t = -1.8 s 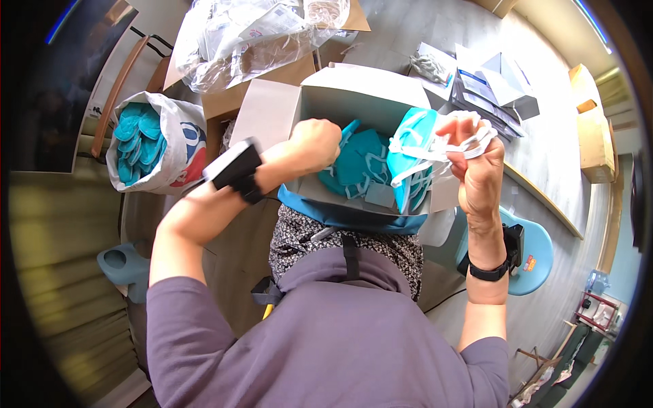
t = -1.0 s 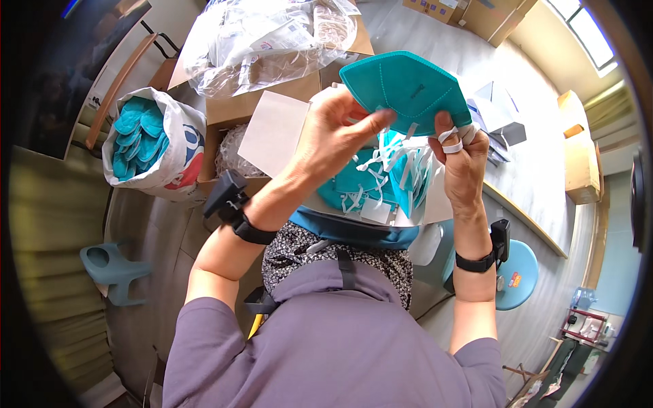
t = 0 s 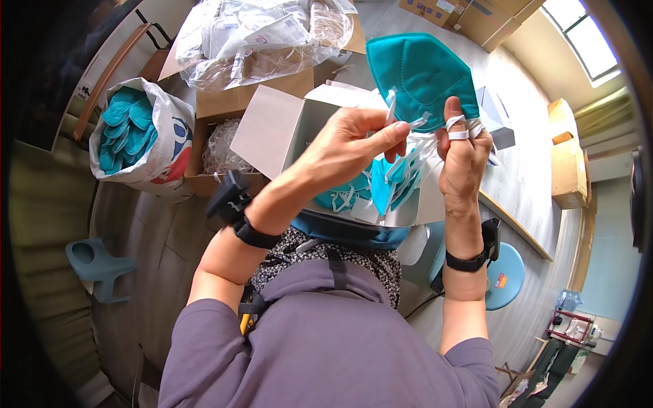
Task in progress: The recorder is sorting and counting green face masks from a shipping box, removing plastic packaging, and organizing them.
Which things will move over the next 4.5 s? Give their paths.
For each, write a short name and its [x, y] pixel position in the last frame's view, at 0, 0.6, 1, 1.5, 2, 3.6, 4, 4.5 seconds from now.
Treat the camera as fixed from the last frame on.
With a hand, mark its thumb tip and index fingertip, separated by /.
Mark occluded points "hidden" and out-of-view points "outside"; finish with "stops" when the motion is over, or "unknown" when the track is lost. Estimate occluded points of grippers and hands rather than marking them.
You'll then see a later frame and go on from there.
bunch of teal face masks with white straps: [396, 182] [397, 176] [399, 183] [387, 191] [394, 174] [415, 179] [441, 170] [427, 177]
teal folded face mask: [421, 80] [404, 115] [331, 181] [348, 194] [379, 127] [430, 123] hidden hidden
teal folded face mask: hidden hidden hidden hidden hidden [359, 172] [343, 183] [337, 165]
left hand: [406, 128]/[402, 148] [314, 56]/[362, 81] [381, 95]/[399, 149] [408, 146]/[409, 171] [405, 160]/[384, 180] [401, 133]/[413, 116] [339, 180]/[332, 161] [330, 147]/[338, 134]
right hand: [453, 101]/[444, 120] [430, 126]/[427, 139] [415, 158]/[415, 135] [419, 133]/[409, 134] [454, 122]/[454, 124] [492, 154]/[483, 143] [484, 174]/[479, 164] [486, 172]/[465, 171]

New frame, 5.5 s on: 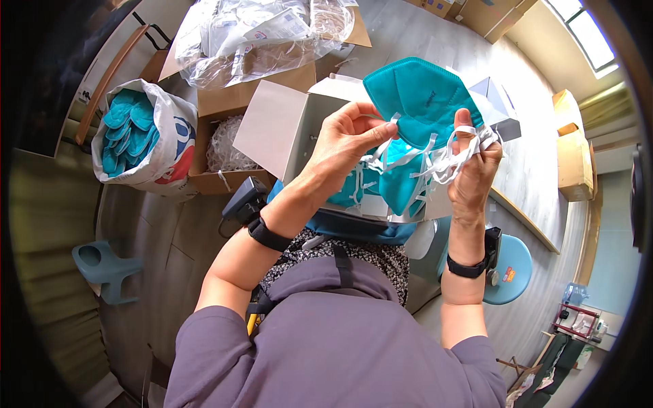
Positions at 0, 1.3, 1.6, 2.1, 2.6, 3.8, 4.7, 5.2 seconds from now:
bunch of teal face masks with white straps: [408, 178] [395, 172] [381, 168] [400, 178] [407, 167] [415, 192] [427, 195] [414, 166]
teal folded face mask: [420, 100] [351, 183] [345, 157] [377, 184] hidden hidden hidden hidden
teal folded face mask: hidden hidden hidden [341, 156] [340, 180] [381, 166] [405, 156] [361, 148]
left hand: [394, 126]/[388, 119] [389, 136]/[382, 165] [374, 198]/[362, 204] [312, 188]/[297, 196] [347, 145]/[344, 142] [375, 129]/[371, 126] [334, 151]/[331, 172] [342, 115]/[345, 151]
right hand: [458, 123]/[453, 126] [393, 141]/[379, 127] [374, 199]/[380, 204] [437, 204]/[428, 189] [468, 168]/[459, 161] [416, 183]/[413, 187] [444, 153]/[436, 159] [465, 146]/[461, 133]

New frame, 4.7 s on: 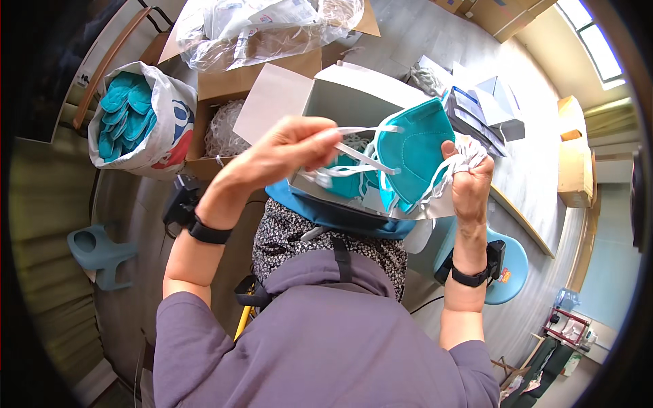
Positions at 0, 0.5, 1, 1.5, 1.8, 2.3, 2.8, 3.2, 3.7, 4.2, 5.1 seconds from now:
bunch of teal face masks with white straps: [434, 192] [421, 161] [387, 171] [410, 168] [417, 179] [412, 167] [429, 165] [432, 166] [410, 152] [436, 165] [384, 182]
teal folded face mask: [414, 151] [370, 140] [353, 186] [392, 166] [434, 141] hidden hidden hidden hidden hidden hidden
teal folded face mask: hidden hidden hidden hidden [352, 176] [352, 176] [352, 176] [355, 174] [373, 138] [404, 150] [395, 151]
left hand: [341, 141]/[337, 163] [353, 104]/[353, 142] [385, 162]/[373, 163] [375, 178]/[356, 192] [333, 165]/[318, 182] [362, 139]/[375, 136] [331, 191]/[327, 178] [339, 166]/[337, 163] [363, 109]/[359, 114] [396, 149]/[392, 149] [236, 62]/[307, 31]
right hand: [453, 151]/[445, 156] [474, 145]/[470, 131] [387, 154]/[377, 153] [434, 166]/[439, 163] [475, 167]/[481, 153] [492, 150]/[474, 143] [505, 156]/[491, 150] [490, 149]/[473, 146] [386, 161]/[399, 156] [437, 130]/[434, 153] [412, 148]/[413, 155]

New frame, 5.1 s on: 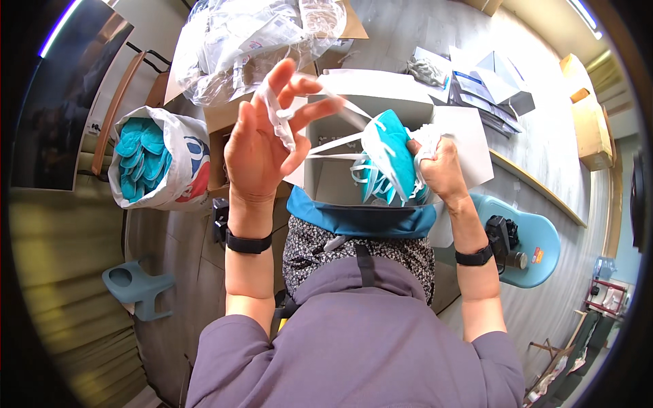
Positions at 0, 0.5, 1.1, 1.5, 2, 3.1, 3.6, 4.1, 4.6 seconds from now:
bunch of teal face masks with white straps: [393, 184] [400, 180] [389, 155] [400, 163] [393, 176] [388, 177] [391, 175] [383, 175] [390, 172]
teal folded face mask: [390, 153] [371, 142] [338, 189] [340, 189] [353, 194] [358, 188] [358, 185] [349, 174] [363, 167]
left hand: [219, 105]/[273, 62] [338, 99]/[359, 81] [389, 130]/[401, 154] [377, 130]/[386, 147] [373, 130]/[383, 150] [377, 141]/[374, 143] [372, 129]/[369, 138] [338, 103]/[342, 111] [345, 136]/[343, 136]
right hand: [414, 144]/[417, 152] [417, 132]/[413, 134] [400, 131]/[388, 139] [389, 152]/[389, 154] [425, 133]/[408, 143] [400, 139]/[392, 139] [399, 149]/[403, 149] [403, 142]/[399, 152] [415, 144]/[411, 143]

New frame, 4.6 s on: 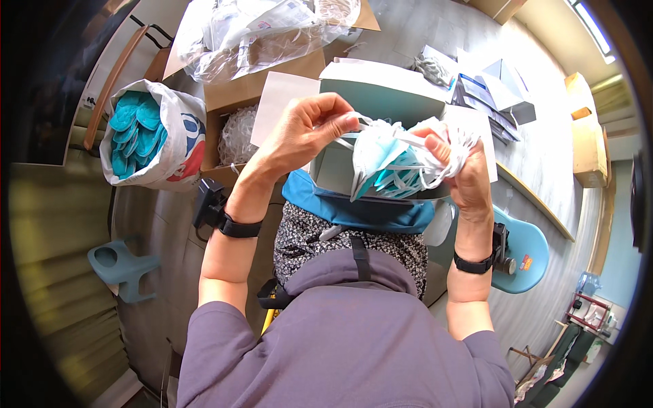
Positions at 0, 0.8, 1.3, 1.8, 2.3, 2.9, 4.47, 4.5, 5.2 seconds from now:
bunch of teal face masks with white straps: [400, 165] [404, 159] [398, 164] [416, 161] [412, 155] [433, 119] [502, 158] [493, 161] [468, 153]
teal folded face mask: [373, 158] [378, 165] [374, 169] [387, 173] [384, 148] [439, 128] hidden hidden hidden
left hand: [358, 124]/[355, 124] [341, 109]/[342, 118] [365, 136]/[367, 120] [400, 144]/[390, 137] [403, 180]/[380, 197] [336, 190]/[327, 192] [323, 262]/[314, 253] [333, 253]/[320, 243] [364, 174]/[373, 175]
right hand: [429, 140]/[423, 139] [421, 152]/[413, 161] [415, 150]/[410, 161] [458, 132]/[445, 144] [481, 117]/[477, 123] [513, 100]/[511, 99] [585, 131]/[578, 114] [575, 125]/[567, 111] [506, 128]/[498, 115]

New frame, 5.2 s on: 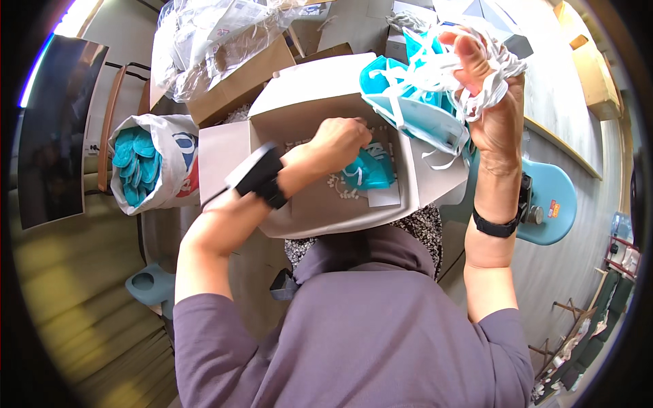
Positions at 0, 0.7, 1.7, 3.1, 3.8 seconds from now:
bunch of teal face masks with white straps: [423, 92] [401, 118] [450, 92] [458, 105] [464, 115]
teal folded face mask: [367, 168] [343, 49] [389, 25] [369, 72] [419, 73]
left hand: [350, 145]/[360, 144] [332, 74]/[309, 60] [256, 74]/[272, 110] [343, 161]/[335, 173] [330, 104]/[342, 91]
right hand: [459, 48]/[449, 38] [384, 54]/[416, 75] [485, 20]/[481, 22] [513, 59]/[516, 72] [559, 84]/[538, 92]

